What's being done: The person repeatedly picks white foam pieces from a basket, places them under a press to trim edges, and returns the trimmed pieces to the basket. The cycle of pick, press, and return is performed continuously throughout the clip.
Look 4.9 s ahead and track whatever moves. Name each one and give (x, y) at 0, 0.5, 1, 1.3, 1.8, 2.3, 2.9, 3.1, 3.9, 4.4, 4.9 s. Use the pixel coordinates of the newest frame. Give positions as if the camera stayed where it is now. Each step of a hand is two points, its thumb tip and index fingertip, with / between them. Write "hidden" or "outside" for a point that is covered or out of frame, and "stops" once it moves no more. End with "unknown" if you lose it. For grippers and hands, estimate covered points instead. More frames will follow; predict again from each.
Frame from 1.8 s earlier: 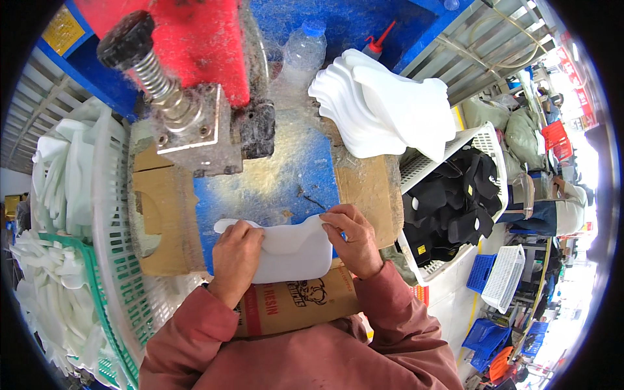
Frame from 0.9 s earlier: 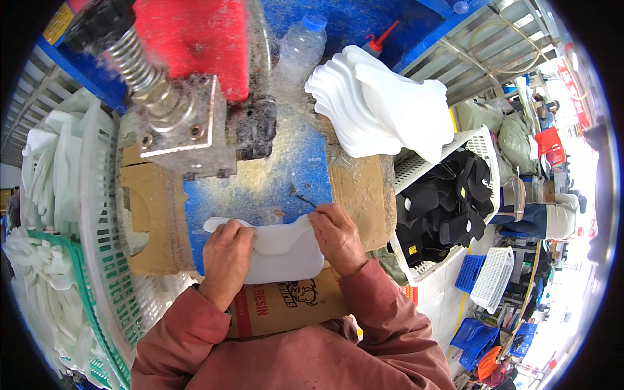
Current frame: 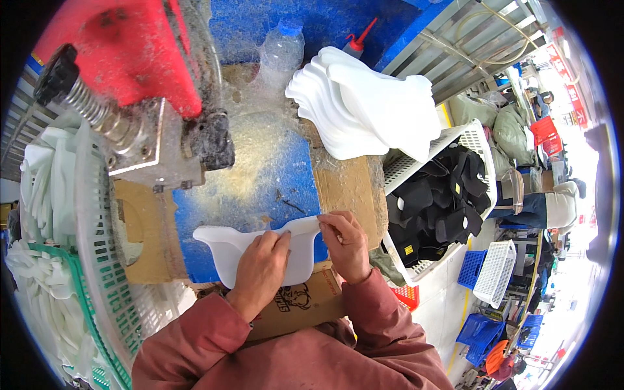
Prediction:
white foam piece with padded strip: (259, 250) (261, 249) (263, 248) (258, 248) (272, 242) (274, 283) (265, 301) (258, 308) (55, 262) (18, 233) (18, 233)
wide white foam piece: (387, 102) (387, 102) (387, 102) (387, 102) (387, 102) (387, 102) (387, 102) (387, 102) (387, 102) (387, 102) (377, 91)
left hand: (287, 254)/(288, 234) (287, 256)/(288, 235) (288, 254)/(289, 233) (291, 249)/(294, 234) (290, 231)/(290, 218) (248, 253)/(251, 222) (240, 291)/(251, 261) (227, 303)/(238, 262) (42, 252)/(41, 225) (32, 219)/(20, 205) (69, 244)/(59, 203)
right hand: (323, 227)/(321, 218) (323, 223)/(323, 219) (322, 220)/(326, 215) (327, 217)/(333, 215) (317, 218)/(320, 217) (282, 259)/(271, 242) (329, 288)/(317, 269) (327, 290)/(317, 269) (241, 254)/(229, 223) (344, 226)/(341, 209) (381, 121)/(381, 101)

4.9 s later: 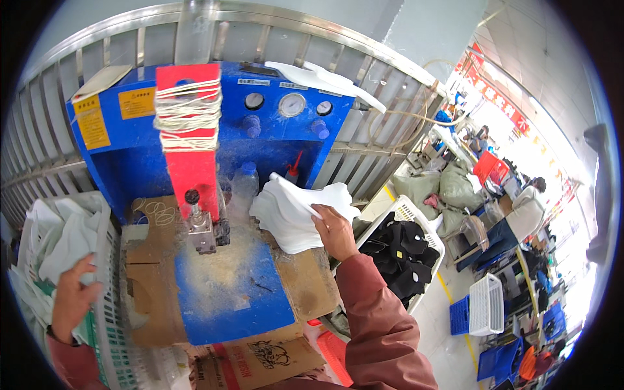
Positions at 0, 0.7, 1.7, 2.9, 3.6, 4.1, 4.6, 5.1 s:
wide white foam piece: (312, 202) (227, 307) (179, 294) (230, 273) (221, 275) (239, 277) (258, 280) (274, 284)
left hand: (97, 292)/(91, 260) (212, 326)/(201, 300) (154, 307)/(145, 281) (202, 283)/(199, 265) (188, 283)/(185, 261) (207, 285)/(204, 262) (226, 289)/(222, 262) (242, 291)/(239, 268)
right hand: (315, 221)/(314, 208) (267, 327)/(267, 303) (219, 281)/(213, 266) (274, 259)/(271, 246) (263, 261)/(260, 251) (284, 267)/(278, 254) (301, 272)/(296, 260) (317, 279)/(312, 269)

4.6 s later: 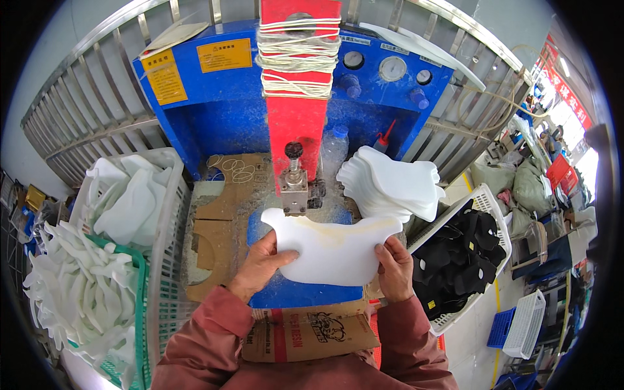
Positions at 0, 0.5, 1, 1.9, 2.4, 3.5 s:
wide white foam piece: (331, 250) (347, 256) (349, 261) (307, 287) (303, 292) (296, 291)
narrow white foam strip: hidden hidden hidden (94, 289) (234, 322) (304, 275)
left hand: (296, 254)/(297, 226) (312, 258)/(314, 234) (315, 272)/(315, 254) (79, 282)/(73, 271) (222, 333)/(224, 309) (255, 272)/(255, 263)
right hand: (378, 248)/(374, 234) (391, 258)/(389, 245) (392, 263)/(390, 256) (353, 275)/(348, 272) (282, 343)/(260, 315) (302, 300)/(292, 277)

